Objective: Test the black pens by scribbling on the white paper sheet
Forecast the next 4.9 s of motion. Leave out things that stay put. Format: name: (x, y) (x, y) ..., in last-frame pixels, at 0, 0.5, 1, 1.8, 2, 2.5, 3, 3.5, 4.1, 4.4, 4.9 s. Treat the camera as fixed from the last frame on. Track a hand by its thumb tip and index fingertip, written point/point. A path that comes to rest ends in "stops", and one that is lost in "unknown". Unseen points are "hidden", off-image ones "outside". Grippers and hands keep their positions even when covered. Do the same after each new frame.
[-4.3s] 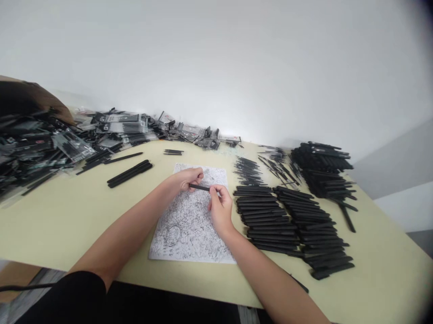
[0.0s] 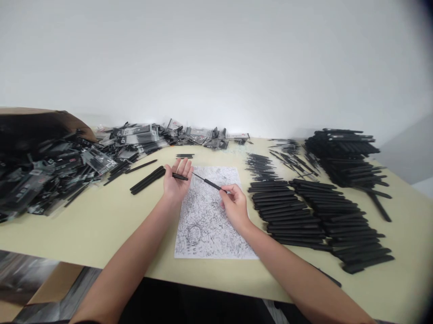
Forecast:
black pen: (214, 185) (210, 187) (209, 188) (206, 186) (205, 186) (203, 188) stops
black pen cap: (180, 176) (176, 175) (179, 174) (190, 179) (190, 178) (189, 181) stops
left hand: (166, 165)/(179, 158) (161, 165)/(175, 156) (164, 161)/(178, 156) (177, 164)/(193, 161) (178, 165)/(193, 162) (177, 166)/(192, 164) (174, 168)/(190, 163) stops
right hand: (220, 190)/(222, 190) (217, 192)/(218, 192) (217, 193)/(217, 192) (216, 192)/(216, 190) (216, 192)/(214, 191) (215, 194)/(213, 191) (213, 197)/(212, 194) (212, 197)/(210, 193) (213, 194)/(211, 192) (212, 198)/(210, 193) (212, 197)/(210, 191)

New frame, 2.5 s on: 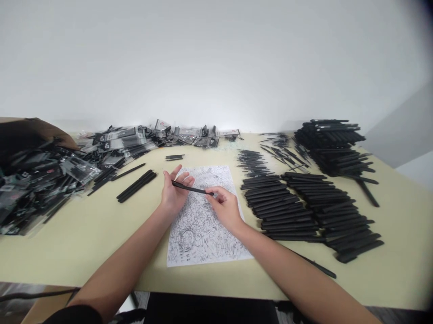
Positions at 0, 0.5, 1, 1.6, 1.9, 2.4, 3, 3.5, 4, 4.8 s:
left hand: (165, 170)/(181, 166) (162, 172)/(179, 165) (162, 172)/(178, 165) (162, 171)/(179, 166) (162, 172)/(179, 166) (160, 173)/(179, 167) (164, 173)/(183, 167) (167, 173)/(186, 168) (171, 171)/(191, 166) (170, 171)/(191, 166)
right hand: (206, 196)/(205, 193) (204, 199)/(203, 196) (204, 199)/(202, 195) (204, 196)/(202, 194) (203, 200)/(201, 195) (203, 200)/(201, 193) (208, 193)/(207, 194) (208, 195)/(213, 191) (209, 193)/(213, 195) (211, 193)/(215, 189)

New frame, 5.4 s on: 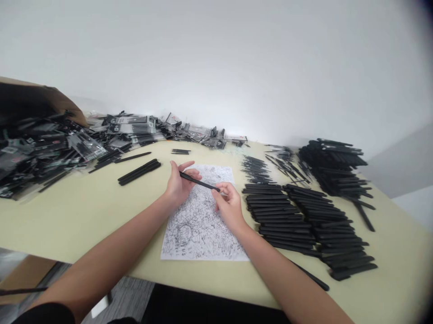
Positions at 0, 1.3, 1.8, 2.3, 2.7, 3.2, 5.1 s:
black pen: (202, 184) (197, 185) (197, 186) (162, 186) (139, 186) (141, 181) (141, 181)
black pen cap: (186, 176) (185, 175) (184, 175) (173, 173) (165, 172) (156, 171) (156, 171)
black pen: (311, 275) (311, 275) (311, 275) (311, 275) (311, 275) (290, 263) (200, 171)
black pen cap: hidden (326, 286) (326, 286) (326, 286) (326, 286) hidden (186, 175)
right hand: (212, 188)/(216, 188) (211, 190)/(212, 206) (211, 188)/(207, 205) (207, 195)/(208, 193) (231, 223)/(234, 227) (290, 263)/(280, 260) unknown

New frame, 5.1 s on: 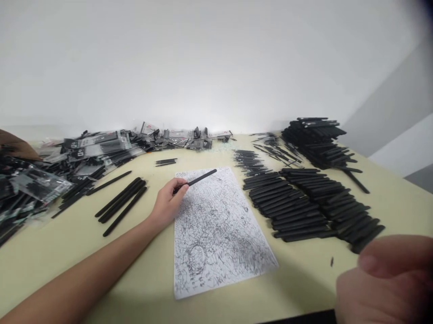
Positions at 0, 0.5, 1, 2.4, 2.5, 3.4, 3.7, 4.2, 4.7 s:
black pen: (195, 181) (196, 183) (199, 185) (204, 199) (205, 200) (199, 199) (198, 185) (200, 189) (199, 189)
black pen cap: (179, 188) (180, 188) (181, 189) (188, 197) (189, 197) (189, 199) (185, 187) stops
left hand: (187, 186)/(187, 186) (188, 186)/(187, 187) (189, 187)/(189, 186) (200, 200)/(200, 196) (201, 201)/(201, 197) (193, 189)/(187, 210) (182, 178)/(182, 202) (181, 178)/(182, 203) (187, 182)/(184, 201)

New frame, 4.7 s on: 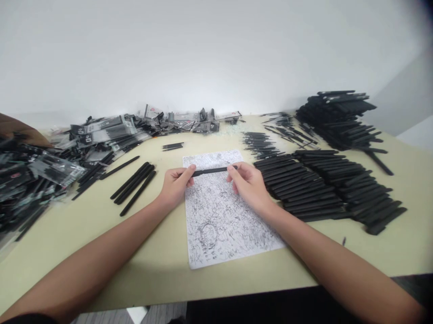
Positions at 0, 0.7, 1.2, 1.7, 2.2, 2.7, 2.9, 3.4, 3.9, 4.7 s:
black pen: (211, 170) (205, 178) (201, 179) (200, 178) (202, 179) (202, 177) (203, 177) (203, 176) (207, 179) (212, 178)
black pen cap: (196, 173) (186, 167) (186, 166) (185, 165) (185, 165) (182, 164) (182, 164) (180, 164) (180, 163) (174, 160)
left hand: (196, 165)/(193, 184) (196, 171)/(198, 169) (196, 168)/(195, 170) (196, 167)/(194, 171) (194, 167)/(193, 170) (191, 165)/(191, 168) (191, 164)/(191, 168) (190, 163)/(190, 168) (188, 161)/(189, 167) (176, 154)/(181, 162)
right hand: (228, 167)/(228, 170) (218, 188)/(215, 185) (217, 189)/(212, 188) (214, 192)/(215, 188) (217, 191)/(214, 189) (218, 187)/(216, 184) (218, 186)/(219, 187) (217, 186)/(221, 185) (219, 186)/(222, 190) (222, 185)/(219, 185)

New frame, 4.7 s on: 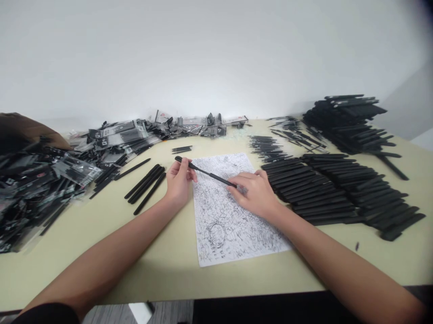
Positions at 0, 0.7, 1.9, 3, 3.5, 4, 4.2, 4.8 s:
black pen: (221, 179) (227, 178) (205, 135) (200, 141) (198, 141) (204, 140) stops
black pen cap: (185, 162) (183, 163) (201, 172) stops
left hand: (187, 156)/(191, 163) (182, 155)/(187, 163) (205, 167)/(205, 175) stops
right hand: (230, 186)/(227, 186) (236, 182)/(232, 181) (204, 133)/(203, 136) (205, 137)/(205, 136) (204, 138)/(204, 139) (209, 135)/(209, 136) stops

